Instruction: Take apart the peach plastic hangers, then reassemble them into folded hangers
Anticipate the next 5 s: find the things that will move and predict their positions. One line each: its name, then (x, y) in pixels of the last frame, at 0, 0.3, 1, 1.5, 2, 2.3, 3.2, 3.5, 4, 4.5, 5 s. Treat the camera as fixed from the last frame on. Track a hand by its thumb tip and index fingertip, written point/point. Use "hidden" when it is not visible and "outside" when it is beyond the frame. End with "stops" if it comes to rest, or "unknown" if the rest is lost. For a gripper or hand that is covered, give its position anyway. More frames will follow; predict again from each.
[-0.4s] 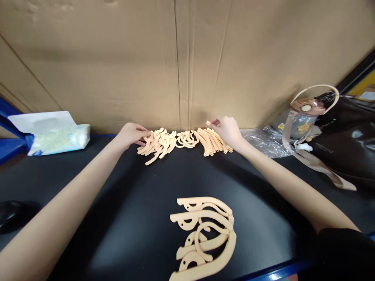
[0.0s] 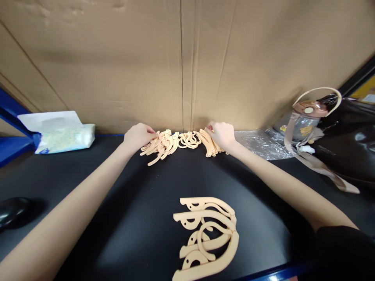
peach plastic folding hanger: (213, 242) (213, 242) (209, 238) (214, 211) (254, 206) (277, 181) (198, 137) (190, 108) (181, 137) (175, 161) (172, 166)
peach plastic hanger end piece: hidden hidden hidden hidden (197, 193) (186, 170) hidden hidden hidden hidden hidden
left hand: (160, 135)/(155, 138) (159, 134)/(155, 137) (178, 222)/(167, 217) (199, 167)/(193, 171) (210, 161)/(203, 175) (189, 142)/(190, 153) unknown
right hand: (208, 127)/(209, 129) (211, 135)/(212, 138) (201, 222)/(208, 217) (206, 184)/(208, 176) (226, 166)/(210, 159) (232, 139)/(232, 150) (236, 119)/(239, 117) (223, 119)/(231, 118) (203, 138)/(199, 136) (205, 142)/(195, 137) (201, 156)/(198, 157)

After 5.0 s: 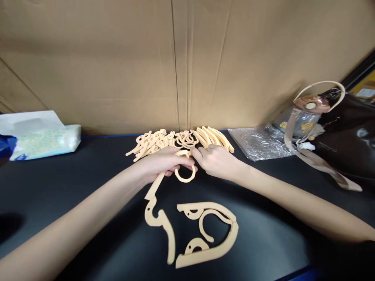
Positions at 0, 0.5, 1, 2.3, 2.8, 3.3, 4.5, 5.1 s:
peach plastic folding hanger: (167, 169) (161, 171) (160, 171) (197, 130) (225, 152) (257, 158) (203, 152) (220, 140)
left hand: (196, 164)/(193, 170) (198, 161)/(192, 168) (199, 158)/(186, 163) (176, 129)/(180, 135) (202, 143)/(194, 156) (194, 136)/(193, 143) (195, 145)/(194, 150) (196, 145)/(194, 155)
right hand: (199, 158)/(196, 159) (227, 119)/(228, 129) (221, 121)/(220, 130) (203, 134)/(204, 137) (211, 142)/(202, 144) (215, 127)/(217, 139) (208, 149)/(207, 150) (216, 134)/(215, 138)

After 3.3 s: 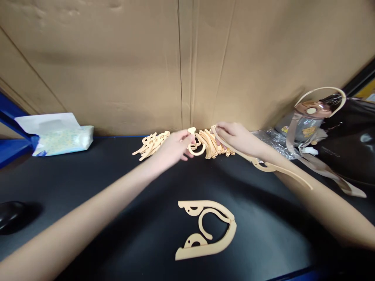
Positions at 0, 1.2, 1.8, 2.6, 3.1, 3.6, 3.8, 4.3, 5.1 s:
peach plastic folding hanger: (255, 160) (204, 154) (220, 142) (230, 140) hidden hidden hidden hidden hidden
peach plastic folding hanger: (210, 229) (210, 229) (210, 229) (210, 229) (210, 229) (206, 227) (201, 228) (243, 216) (293, 222)
peach plastic hanger end piece: hidden hidden hidden hidden hidden hidden hidden (189, 203) (150, 144)
left hand: (195, 138)/(194, 145) (196, 146)/(195, 151) (197, 146)/(195, 155) (160, 134)/(151, 130) (163, 160)/(155, 138) (182, 169)/(179, 158) (198, 179)/(199, 184) (196, 171)/(191, 188) (167, 127)/(162, 127)
right hand: (216, 130)/(217, 141) (208, 150)/(208, 151) (217, 137)/(216, 141) (226, 132)/(225, 136) (199, 172)/(200, 169) (197, 186)/(200, 186) (197, 181)/(200, 175) (206, 173)/(197, 168) (241, 144)/(241, 152)

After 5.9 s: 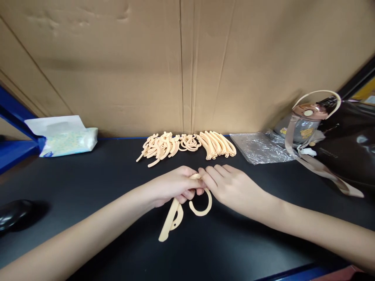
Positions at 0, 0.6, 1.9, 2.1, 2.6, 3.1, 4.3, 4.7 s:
peach plastic folding hanger: (193, 187) (185, 195) (191, 151) (202, 136) (223, 156) (248, 154) (205, 146) (232, 133)
left hand: (218, 187)/(198, 192) (214, 190)/(204, 199) (186, 130)/(192, 138) (192, 131)/(196, 140) (196, 142)/(200, 149) (201, 138)/(202, 142) (196, 142)/(197, 148) (180, 132)/(181, 137)
right hand: (211, 179)/(203, 174) (226, 128)/(226, 137) (190, 140)/(190, 156) (198, 132)/(202, 142) (209, 141)/(205, 145) (212, 125)/(210, 133) (205, 146)/(200, 145) (222, 121)/(221, 130)

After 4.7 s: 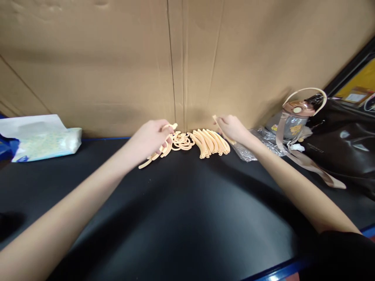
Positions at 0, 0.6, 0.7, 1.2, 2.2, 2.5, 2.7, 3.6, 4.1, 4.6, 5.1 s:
peach plastic folding hanger: (225, 131) (223, 137) (223, 139) hidden hidden hidden hidden hidden hidden hidden hidden
left hand: (172, 131)/(172, 137) (142, 127)/(142, 127) (144, 132)/(141, 132) (169, 163)/(166, 163) (151, 164)/(140, 145) (156, 166)/(142, 145) (176, 191)/(166, 161) (180, 205)/(183, 181) unknown
right hand: (215, 119)/(214, 128) (214, 125)/(216, 130) (215, 125)/(216, 132) (201, 149)/(199, 149) (194, 192)/(189, 186) (193, 190)/(187, 184) (191, 191)/(187, 176) (196, 195)/(189, 175) stops

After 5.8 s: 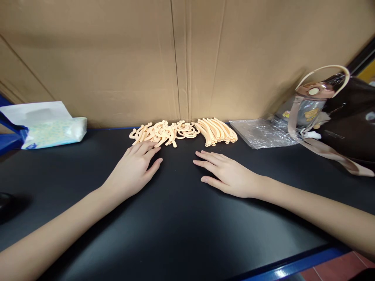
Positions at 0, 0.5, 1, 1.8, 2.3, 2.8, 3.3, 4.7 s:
peach plastic hanger end piece: hidden (180, 139) (178, 151) (177, 152) (180, 187) stops
peach plastic hanger end piece: hidden hidden hidden hidden hidden hidden (169, 138) (189, 187)
left hand: (161, 159)/(161, 150) (158, 154)/(158, 138) (172, 172)/(177, 154) (185, 191)/(192, 162) (162, 166)/(170, 161) (144, 157)/(137, 159) (152, 153)/(149, 160) (175, 142)/(176, 152)
right hand: (202, 180)/(194, 163) (202, 180)/(194, 163) (202, 179)/(194, 162) (200, 177)/(193, 159) (193, 154)/(191, 151) (176, 138)/(175, 135) (188, 121)/(185, 125) (183, 142)/(186, 148)

